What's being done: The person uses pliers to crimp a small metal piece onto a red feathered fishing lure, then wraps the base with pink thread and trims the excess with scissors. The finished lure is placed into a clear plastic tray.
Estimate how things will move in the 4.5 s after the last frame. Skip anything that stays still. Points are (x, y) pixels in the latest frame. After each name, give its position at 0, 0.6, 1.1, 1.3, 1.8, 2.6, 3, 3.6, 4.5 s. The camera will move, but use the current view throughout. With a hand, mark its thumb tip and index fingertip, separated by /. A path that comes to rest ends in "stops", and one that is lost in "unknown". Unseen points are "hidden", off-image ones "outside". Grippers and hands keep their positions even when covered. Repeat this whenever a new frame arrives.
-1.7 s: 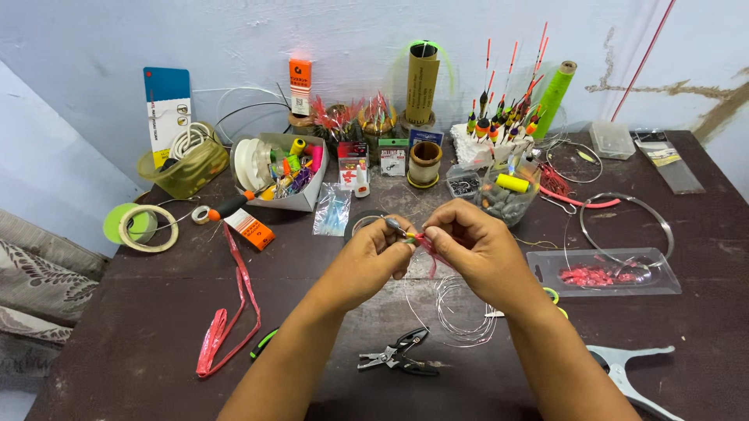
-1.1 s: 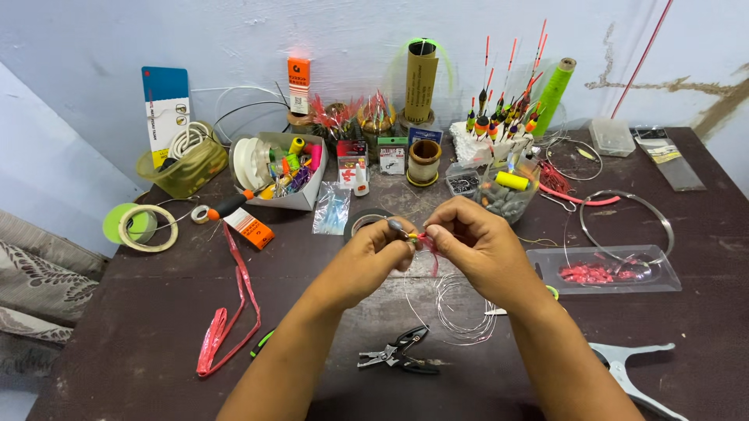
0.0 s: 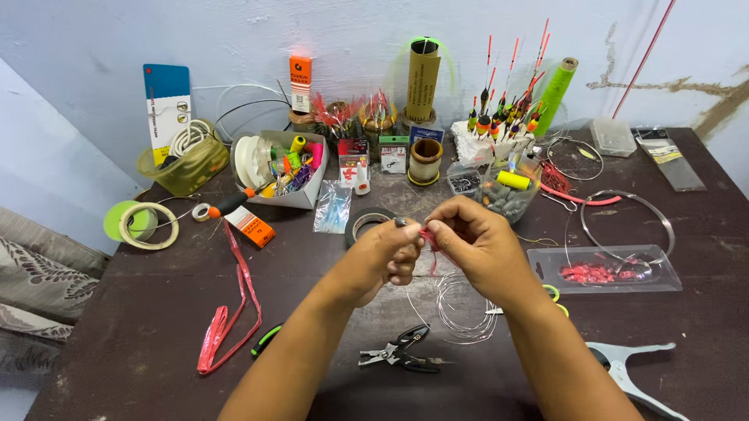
fishing lure with red skirt: (421, 234) (420, 230) (418, 220) (418, 219) (415, 218) (415, 214) (419, 218) (425, 227) (428, 232)
left hand: (415, 230)/(426, 234) (422, 227)/(426, 233) (413, 217)/(417, 231) (412, 213)/(408, 234) (409, 212)/(399, 236) (408, 216)/(407, 229) (411, 219)/(407, 233) (417, 222)/(419, 237) (431, 230)/(432, 244)
right hand: (428, 222)/(424, 224) (432, 227)/(422, 220) (433, 236)/(439, 228) (419, 244)/(435, 237) (411, 249)/(412, 247) (414, 245)/(417, 245) (420, 249)/(465, 184) (437, 242)/(441, 252) (437, 232)/(426, 236)

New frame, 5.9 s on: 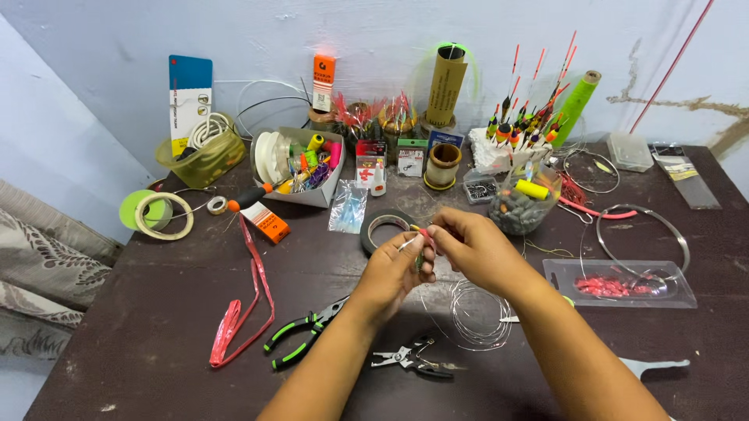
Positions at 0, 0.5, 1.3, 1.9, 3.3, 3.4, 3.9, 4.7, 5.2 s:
fishing lure with red skirt: (423, 234) (426, 246) (429, 243) (431, 245) (425, 251) (426, 251) (424, 257) (416, 259) (520, 306)
loose coil of thin silver wire: (481, 315) (481, 315) (481, 315) (481, 315) (481, 315) (481, 315) (481, 315) (481, 315) (526, 340)
left hand: (421, 237)/(429, 240) (427, 240)/(430, 252) (422, 239)/(427, 244) (426, 248)/(429, 253) (420, 242)/(428, 257) (418, 242)/(428, 257) (412, 245)/(420, 261) (403, 245)/(412, 260) (510, 286)/(514, 304)
right hand: (434, 232)/(428, 240) (437, 242)/(432, 251) (431, 243)/(422, 243) (435, 264)/(432, 258) (448, 260)/(445, 257) (449, 261)/(446, 258) (527, 288)/(527, 259) (630, 306)/(635, 240) (625, 318)/(626, 239)

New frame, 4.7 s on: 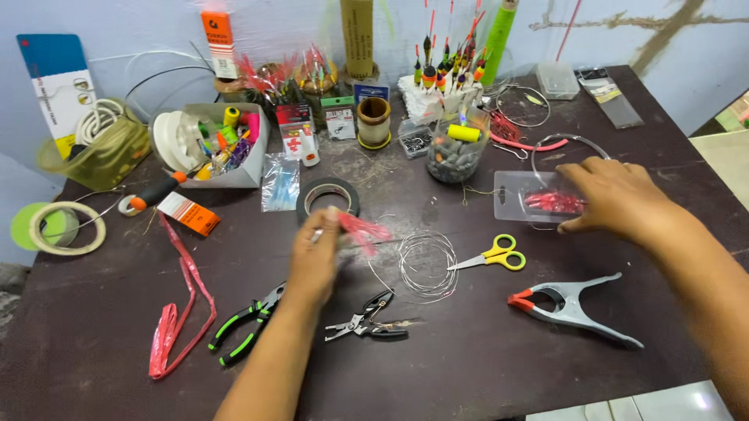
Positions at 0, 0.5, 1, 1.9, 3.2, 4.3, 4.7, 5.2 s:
fishing lure with red skirt: (349, 223) (457, 251) (335, 216) (317, 223) (332, 232) (326, 232) (338, 235) (340, 235)
clear plastic tray with red scraps: (552, 198) (541, 201) (421, 197) (364, 245) stops
yellow-handled scissors: (493, 256) (493, 256) (493, 256) (493, 256) (510, 249) (668, 204) (380, 310) (368, 295)
loose coil of thin silver wire: (427, 265) (464, 283) (475, 229) stops
left hand: (332, 211)/(345, 225) (445, 233)/(452, 250) (315, 203)/(334, 217) (297, 213)/(316, 223) (315, 222)/(331, 237) (312, 223)/(322, 239) (325, 226)/(329, 243) (331, 228)/(335, 246)
right hand: (562, 231)/(561, 167) (554, 244)/(549, 167) (442, 226)/(426, 167) (491, 235)/(481, 222) (526, 264)/(529, 257) (647, 223)/(657, 193) (375, 332)/(371, 325) (359, 313)/(358, 311)

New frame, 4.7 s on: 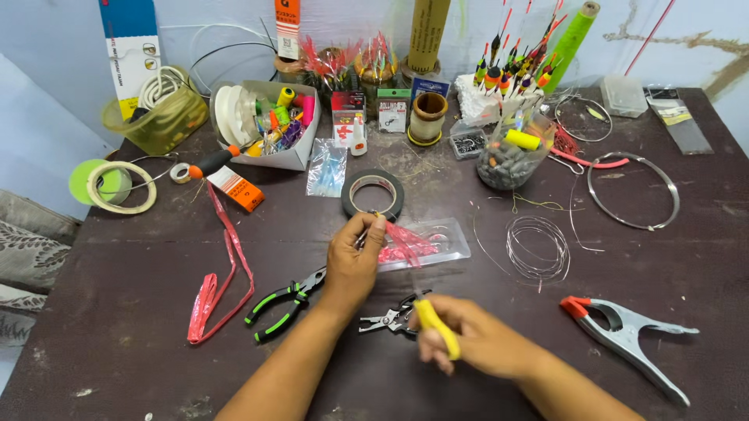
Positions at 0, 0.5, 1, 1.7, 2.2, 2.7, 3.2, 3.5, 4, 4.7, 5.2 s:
yellow-handled scissors: (428, 313) (414, 296) (414, 295) (417, 290) (419, 296) (416, 293) (418, 291) (418, 291) (415, 287) stops
right hand: (422, 335)/(416, 327) (404, 312)/(401, 310) (405, 311)/(406, 311) (405, 302)/(415, 310) (412, 309)/(406, 312) (407, 312)/(407, 306) (407, 310)/(413, 309) (407, 307)/(415, 309) (405, 301)/(413, 305) stops

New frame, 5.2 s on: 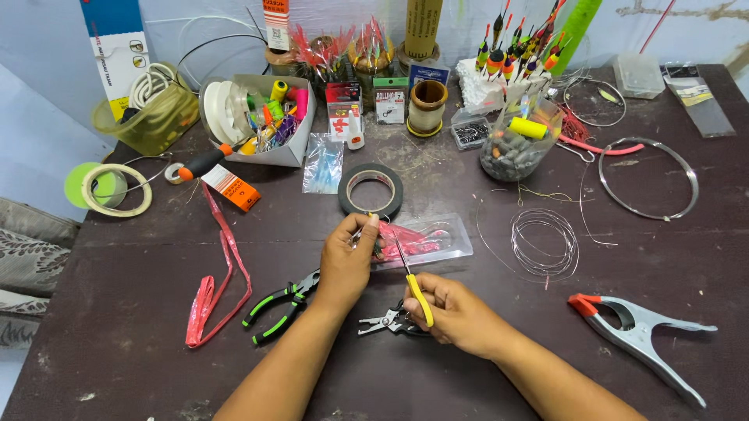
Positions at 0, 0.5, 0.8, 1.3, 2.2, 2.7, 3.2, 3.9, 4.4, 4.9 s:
left hand: (376, 218)/(380, 236) (375, 218)/(379, 235) (377, 218)/(381, 236) (376, 218)/(380, 235) (380, 220)/(380, 238) (377, 218)/(379, 237) (378, 224)/(391, 231) (383, 227)/(381, 243) stops
right hand: (403, 301)/(412, 308) (406, 302)/(415, 306) (405, 297)/(413, 303) (406, 298)/(414, 304) (406, 295)/(413, 300) (412, 290)/(422, 297) (417, 310)/(415, 301) (406, 318)/(414, 306) stops

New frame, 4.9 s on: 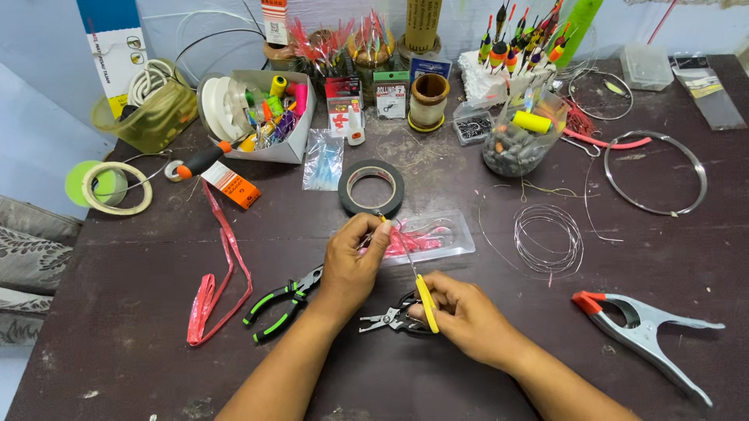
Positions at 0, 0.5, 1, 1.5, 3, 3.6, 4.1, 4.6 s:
fishing lure with red skirt: (389, 227) (387, 226) (385, 225) (382, 225) (383, 224) (382, 223) (373, 219) (383, 229)
yellow-handled scissors: (423, 288) (420, 285) (427, 282) (421, 295) (426, 286) (426, 284) (474, 269) (475, 294)
left hand: (387, 226)/(385, 240) (385, 224)/(382, 240) (379, 220)/(378, 238) (374, 216)/(380, 236) (377, 218)/(383, 233) (375, 216)/(380, 234) (373, 221)/(375, 234) (386, 244)/(383, 255)
right hand: (408, 312)/(417, 307) (407, 305)/(415, 305) (415, 300)/(418, 299) (410, 309)/(416, 316) (416, 303)/(417, 302) (416, 299)/(421, 301) (475, 298)/(484, 282) (488, 316)/(493, 301)

